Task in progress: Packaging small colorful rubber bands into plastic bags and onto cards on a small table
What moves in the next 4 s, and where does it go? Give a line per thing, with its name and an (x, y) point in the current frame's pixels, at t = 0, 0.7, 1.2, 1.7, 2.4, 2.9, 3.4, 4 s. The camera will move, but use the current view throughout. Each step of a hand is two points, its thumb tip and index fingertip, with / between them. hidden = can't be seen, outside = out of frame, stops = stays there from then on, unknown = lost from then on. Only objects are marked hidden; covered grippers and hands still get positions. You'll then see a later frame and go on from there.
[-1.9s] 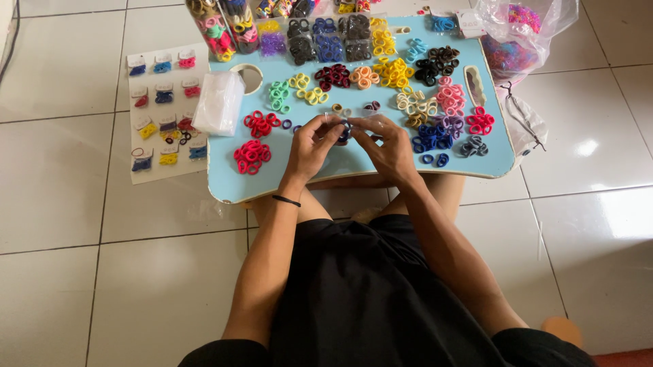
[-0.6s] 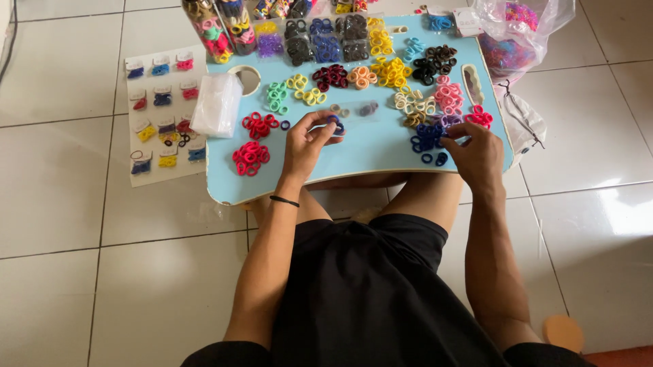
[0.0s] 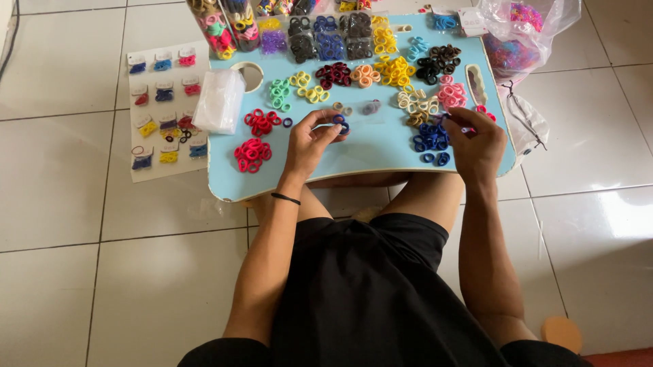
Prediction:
right hand: (447, 124)/(451, 110) (369, 139)/(357, 120) (368, 145)/(354, 122) (358, 143)/(348, 118) stops

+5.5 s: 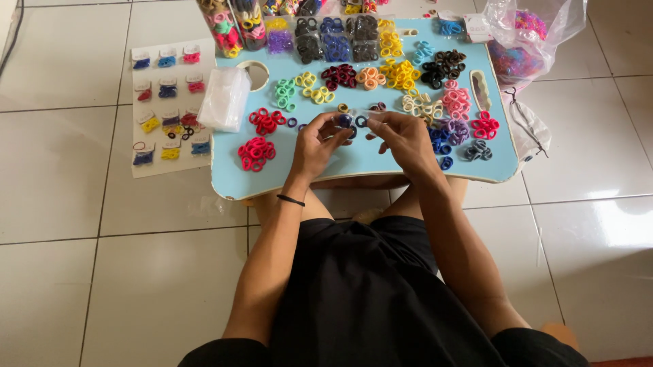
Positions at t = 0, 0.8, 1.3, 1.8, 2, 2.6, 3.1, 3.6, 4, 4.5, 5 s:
left hand: (351, 132)/(345, 117) (351, 133)/(348, 119) (357, 142)/(352, 121) (351, 134)/(349, 124) (352, 131)/(350, 123) (354, 134)/(351, 120) (352, 132)/(347, 114) (361, 142)/(354, 113) (362, 145)/(357, 114) (352, 133)/(349, 122) (353, 133)/(350, 124)
right hand: (365, 121)/(366, 122) (367, 128)/(365, 126) (360, 136)/(358, 130) (362, 137)/(361, 128) (357, 138)/(358, 125) (358, 139)/(355, 123) (361, 134)/(358, 125) (363, 132)/(363, 125) (358, 137)/(357, 131) (355, 134)/(358, 128) (361, 129)/(362, 126)

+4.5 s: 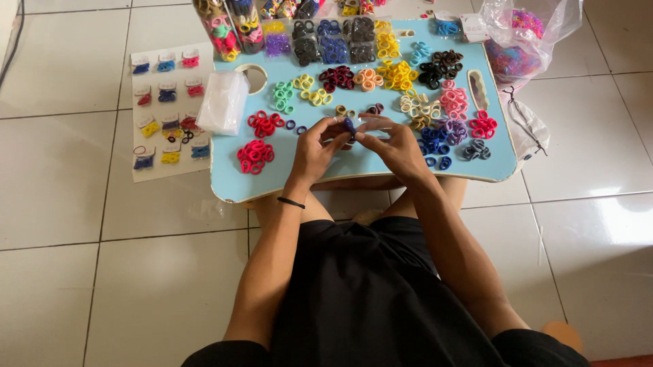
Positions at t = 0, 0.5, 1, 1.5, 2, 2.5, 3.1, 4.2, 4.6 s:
navy rubber band: (444, 163) (444, 163) (444, 163) (444, 163) (444, 163) (444, 163) (444, 163) (445, 146) (390, 117)
right hand: (353, 135)/(356, 129) (359, 130)/(360, 127) (356, 136)/(352, 129) (355, 133)/(358, 126) (353, 139)/(353, 118) (359, 138)/(354, 126) (355, 142)/(354, 127) (446, 145)/(454, 137) (387, 123)/(392, 117)

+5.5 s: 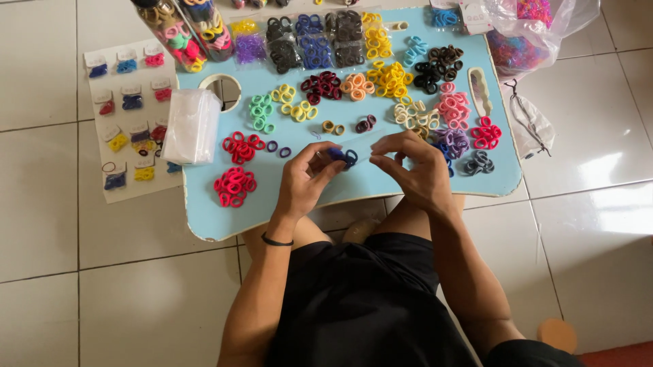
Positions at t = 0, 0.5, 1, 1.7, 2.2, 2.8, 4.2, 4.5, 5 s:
small clear plastic bag of navy bands: (346, 156) (348, 160) (349, 159) (343, 162) (341, 152) (343, 153) (339, 167) stops
right hand: (371, 158)/(373, 152) (360, 174)/(358, 157) (358, 171)/(357, 156) (356, 159)/(353, 151) (432, 152)/(436, 138) (435, 148)/(437, 142) (355, 179)/(342, 158) (351, 176)/(344, 159) (350, 179)/(343, 165)

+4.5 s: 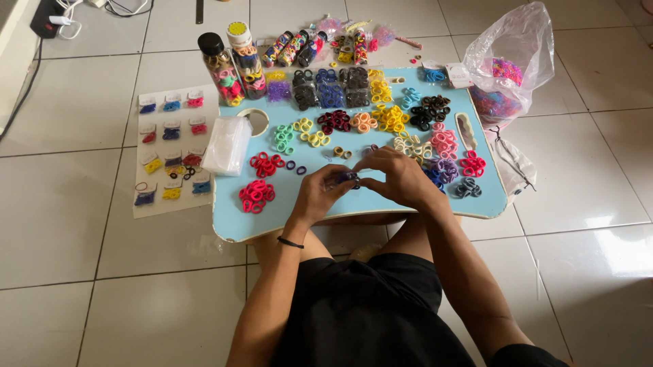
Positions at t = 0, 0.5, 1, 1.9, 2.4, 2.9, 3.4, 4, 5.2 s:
navy rubber band: hidden hidden hidden hidden (444, 190) (409, 163) (358, 171) hidden hidden
right hand: (358, 183)/(353, 169) (357, 183)/(352, 172) (358, 185)/(353, 166) (406, 164)/(407, 148) (440, 197)/(447, 190) (413, 169)/(416, 156) (360, 182)/(359, 166) (370, 186)/(366, 176) (385, 162)/(386, 154)

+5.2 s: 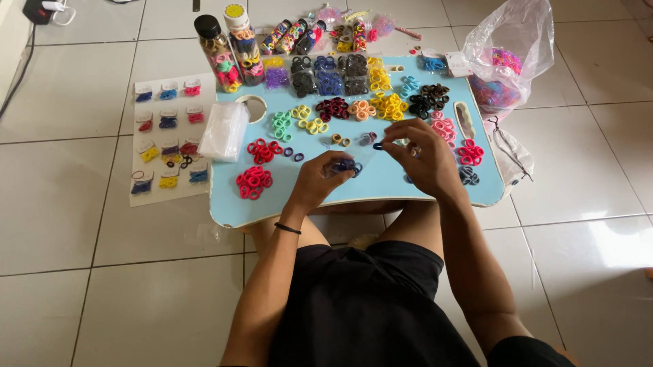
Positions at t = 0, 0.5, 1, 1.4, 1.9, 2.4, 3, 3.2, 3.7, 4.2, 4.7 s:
navy rubber band: (379, 146) (356, 161) hidden hidden hidden hidden hidden hidden hidden hidden hidden
left hand: (351, 173)/(350, 156) (351, 173)/(349, 155) (351, 173)/(349, 155) (349, 172)/(348, 155) (348, 172)/(346, 155) (345, 164)/(348, 158) (345, 167)/(342, 150) stops
right hand: (382, 147)/(383, 139) (357, 149)/(360, 151) (357, 165)/(355, 156) (358, 162)/(358, 161) (345, 164)/(344, 160) (352, 155)/(350, 146) (359, 158)/(355, 151) (357, 155)/(351, 149) (353, 159)/(349, 153) (358, 161)/(353, 159) (352, 161)/(349, 152)

